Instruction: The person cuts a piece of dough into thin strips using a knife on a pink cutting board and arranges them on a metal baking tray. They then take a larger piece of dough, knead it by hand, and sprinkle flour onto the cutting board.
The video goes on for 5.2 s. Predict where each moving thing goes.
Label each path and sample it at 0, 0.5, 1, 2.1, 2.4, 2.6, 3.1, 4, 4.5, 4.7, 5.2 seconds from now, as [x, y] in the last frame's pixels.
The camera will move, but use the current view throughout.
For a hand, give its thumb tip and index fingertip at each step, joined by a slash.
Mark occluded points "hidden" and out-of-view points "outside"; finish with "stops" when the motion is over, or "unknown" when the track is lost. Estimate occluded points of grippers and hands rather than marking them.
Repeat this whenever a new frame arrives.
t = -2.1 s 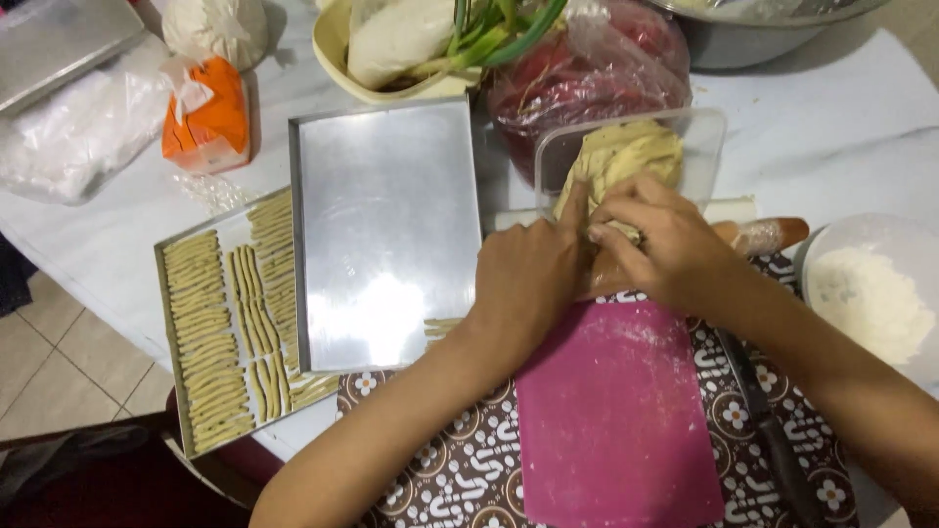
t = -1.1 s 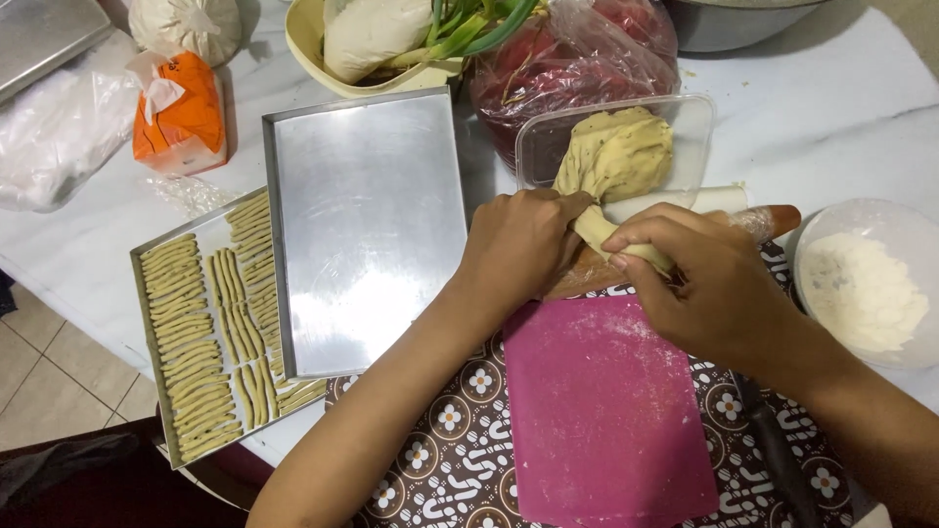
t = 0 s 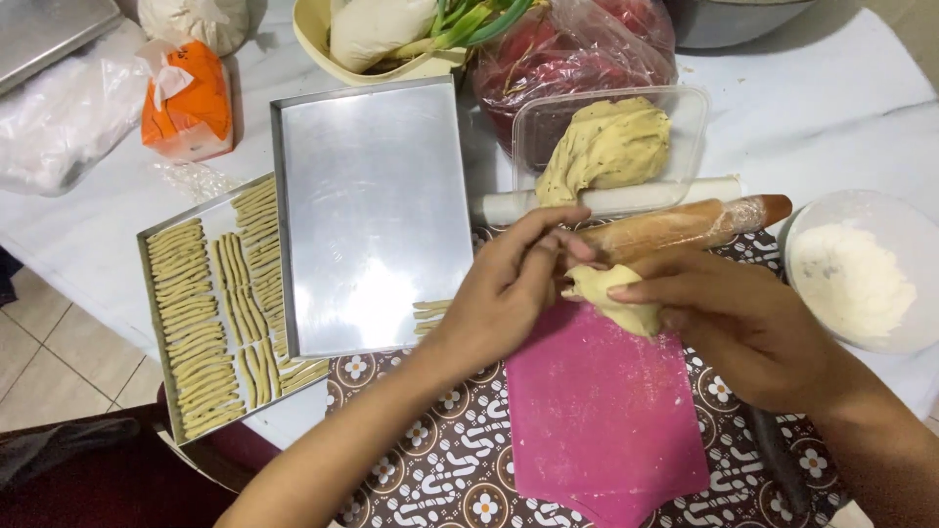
small piece of yellow dough: [616, 296] [548, 325] [567, 327] [533, 365] [540, 348] [546, 336] hidden hidden hidden hidden hidden
left hand: [554, 242]/[590, 215] [558, 256]/[590, 282] [490, 243]/[611, 237] [471, 271]/[569, 228] [517, 300]/[607, 265] [539, 282]/[560, 232] [543, 305]/[601, 267] [584, 348]/[594, 290] [554, 331]/[650, 290] [573, 324]/[593, 278] [552, 292]/[635, 280]
right hand: [670, 315]/[624, 297] [565, 344]/[552, 317] [526, 376]/[521, 277] [506, 450]/[478, 299] [495, 407]/[452, 329] [537, 350]/[502, 246] [509, 402]/[471, 312] [545, 352]/[525, 259] [514, 497]/[465, 400] [544, 366]/[512, 296] [510, 503]/[465, 399]

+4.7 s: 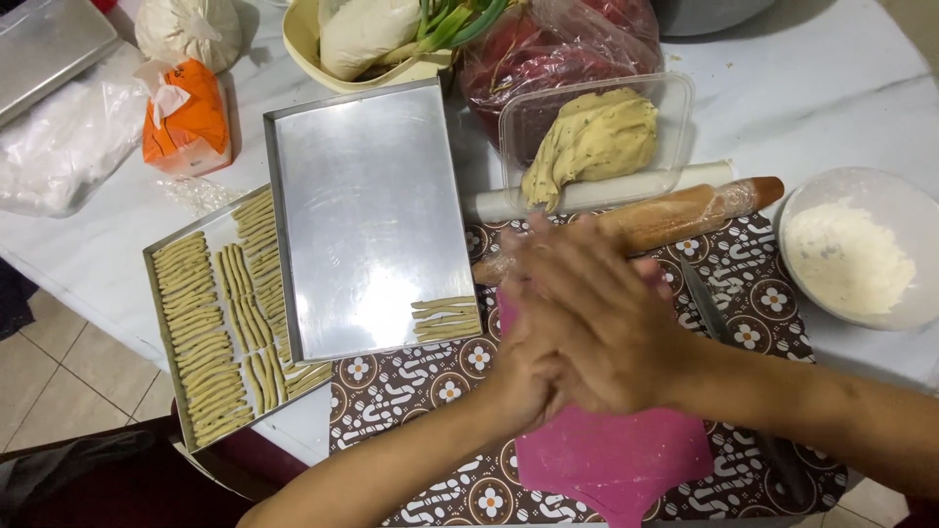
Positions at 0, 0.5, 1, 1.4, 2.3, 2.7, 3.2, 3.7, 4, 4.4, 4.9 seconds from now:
small piece of yellow dough: hidden hidden [539, 350] hidden hidden hidden [567, 366] [566, 361] [566, 357] [560, 355] [552, 351]
left hand: [567, 309]/[586, 263] [546, 280]/[628, 263] [518, 277]/[571, 223] [527, 304]/[613, 247] [590, 339]/[602, 256] [481, 256]/[583, 224] [578, 310]/[570, 233] [541, 277]/[632, 271] [572, 301]/[591, 234] [525, 270]/[614, 255] [546, 289]/[591, 233]
right hand: [537, 350]/[503, 282] [509, 486]/[460, 384] [532, 350]/[516, 285] [527, 373]/[488, 291] [548, 328]/[517, 258] [516, 451]/[481, 362] [554, 349]/[528, 256] [513, 490]/[460, 385] [550, 350]/[526, 255] [500, 507]/[446, 399] [531, 380]/[526, 272]

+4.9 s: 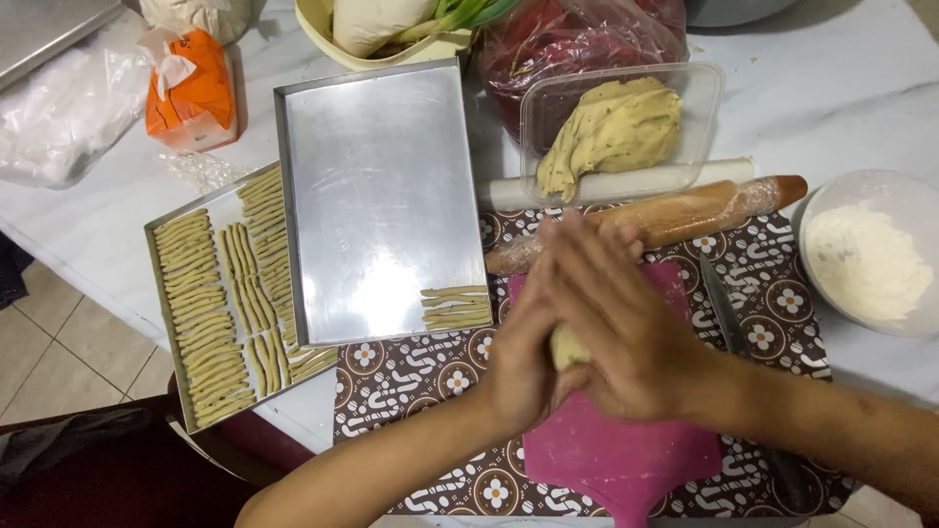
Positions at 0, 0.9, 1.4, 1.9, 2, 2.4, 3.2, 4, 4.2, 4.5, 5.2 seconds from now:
small piece of yellow dough: [571, 348] [566, 356] [566, 351] [565, 346] [565, 345] [565, 341] [572, 334] [591, 329] [579, 307] [588, 324] [594, 325]
left hand: [568, 284]/[615, 227] [514, 257]/[620, 228] [581, 296]/[627, 285] [517, 270]/[637, 244] [559, 291]/[657, 271] [579, 301]/[605, 265] [574, 280]/[607, 233] [605, 273]/[639, 278] [631, 307]/[626, 277] [630, 309]/[632, 316] [606, 282]/[630, 289]
right hand: [547, 376]/[546, 266] [559, 396]/[531, 296] [528, 373]/[522, 270] [536, 477]/[496, 393] [526, 496]/[477, 408] [545, 369]/[523, 256] [555, 377]/[549, 255] [657, 350]/[657, 221] [725, 381]/[748, 282] [748, 368]/[764, 302] [865, 288]/[841, 263]

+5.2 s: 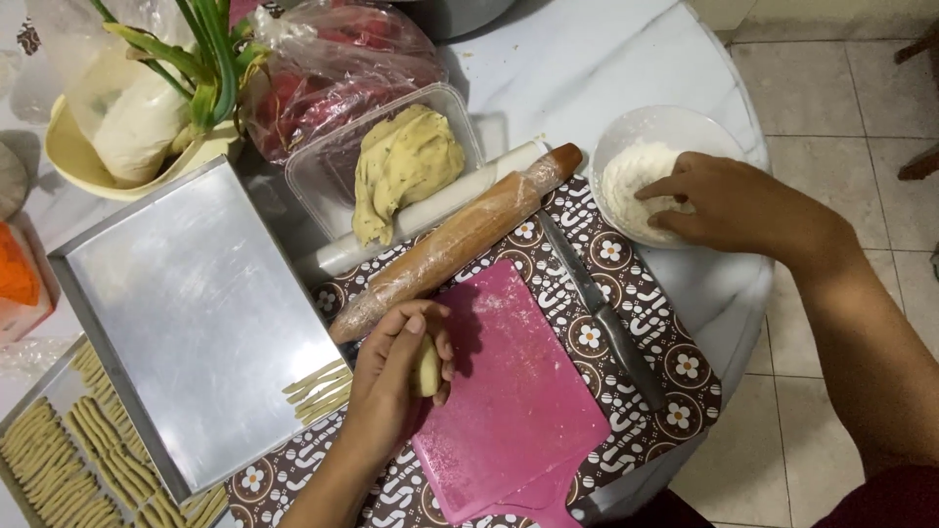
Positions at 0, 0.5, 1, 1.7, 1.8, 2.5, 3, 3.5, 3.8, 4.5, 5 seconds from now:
small piece of yellow dough: [425, 364] [404, 363] [370, 349] [378, 351] [385, 346] [387, 346] [383, 351] [384, 352] [389, 349] [383, 345] [367, 347]
left hand: [419, 320]/[448, 315] [398, 314]/[426, 314] [358, 300]/[386, 295] [371, 300]/[400, 298] [376, 298]/[406, 298] [381, 299]/[408, 299] [374, 301]/[404, 305] [372, 301]/[405, 300] [381, 301]/[410, 299] [372, 296]/[402, 297] [353, 297]/[385, 295]
right hand: [655, 219]/[636, 201] [643, 203]/[642, 207] [488, 377]/[491, 372] [567, 261]/[551, 241] [623, 213]/[613, 192] [656, 204]/[656, 201] [516, 385]/[491, 394] [503, 403]/[486, 388] [611, 214]/[614, 202] [601, 212]/[609, 215] [483, 305]/[456, 323]

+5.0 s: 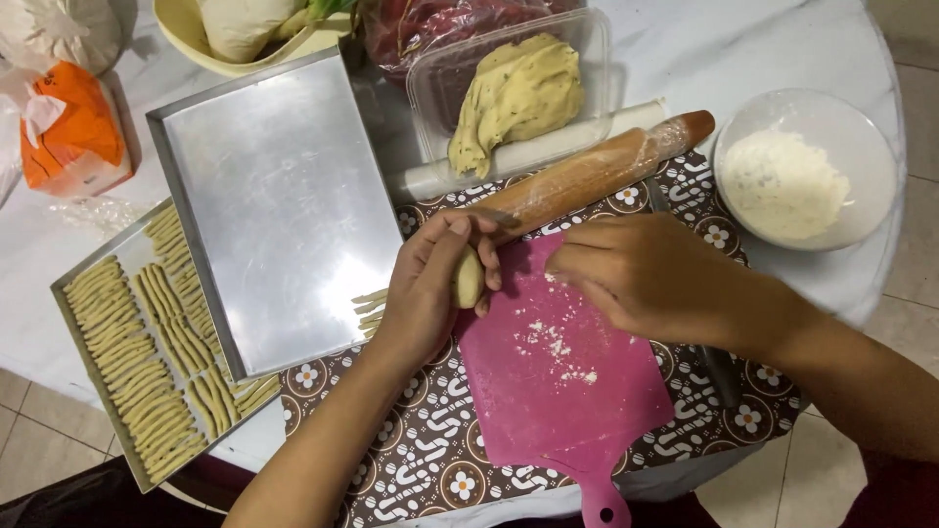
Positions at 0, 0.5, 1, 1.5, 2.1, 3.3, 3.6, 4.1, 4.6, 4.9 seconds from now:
small piece of yellow dough: [468, 277] [465, 278] [466, 281] [465, 281] [468, 281] [484, 279] [489, 280] [483, 282] [481, 291] [480, 292]
left hand: [467, 222]/[497, 229] [466, 226]/[494, 233] [470, 226]/[499, 233] [469, 227]/[498, 231] [469, 226]/[498, 232] [483, 226]/[510, 234] [491, 228]/[518, 240] [486, 230]/[513, 240] [485, 239]/[511, 244] [485, 238]/[511, 246]
right hand: [586, 264]/[554, 275] [562, 396]/[534, 301] [529, 360]/[511, 277] [540, 367]/[522, 285] [576, 469]/[571, 355] [780, 208]/[766, 193] [768, 201]/[759, 200] [726, 237]/[721, 232] [585, 414]/[584, 431] [601, 405]/[568, 412]

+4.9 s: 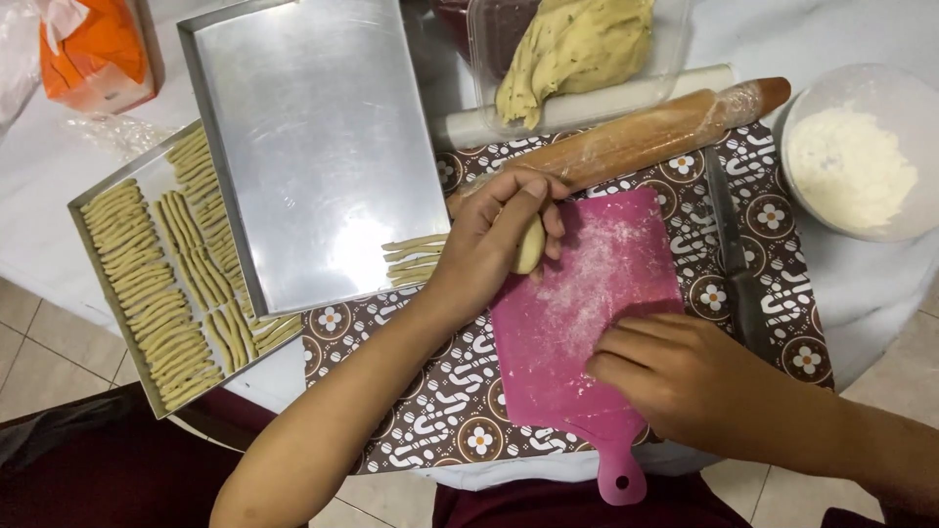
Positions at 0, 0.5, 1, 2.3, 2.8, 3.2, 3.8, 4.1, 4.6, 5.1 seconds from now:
small piece of yellow dough: [528, 243] [530, 243] [533, 242] [544, 245] [589, 270] [583, 287] [557, 282] [536, 279] hidden hidden
left hand: [542, 186]/[567, 198] [544, 184]/[569, 196] [544, 185]/[569, 196] [545, 190]/[582, 196] [524, 200]/[596, 178] [544, 205]/[630, 213] [505, 222]/[583, 214] [520, 254]/[565, 169] [522, 297]/[577, 220] [459, 211]/[569, 166]
right hand: [637, 373]/[602, 376] [588, 472]/[559, 376] [557, 451]/[535, 365] [620, 307]/[626, 268] [592, 310]/[585, 248] [593, 322]/[596, 271] [487, 495]/[405, 322] [524, 333]/[475, 153] [446, 434]/[393, 295] [483, 429]/[441, 266]

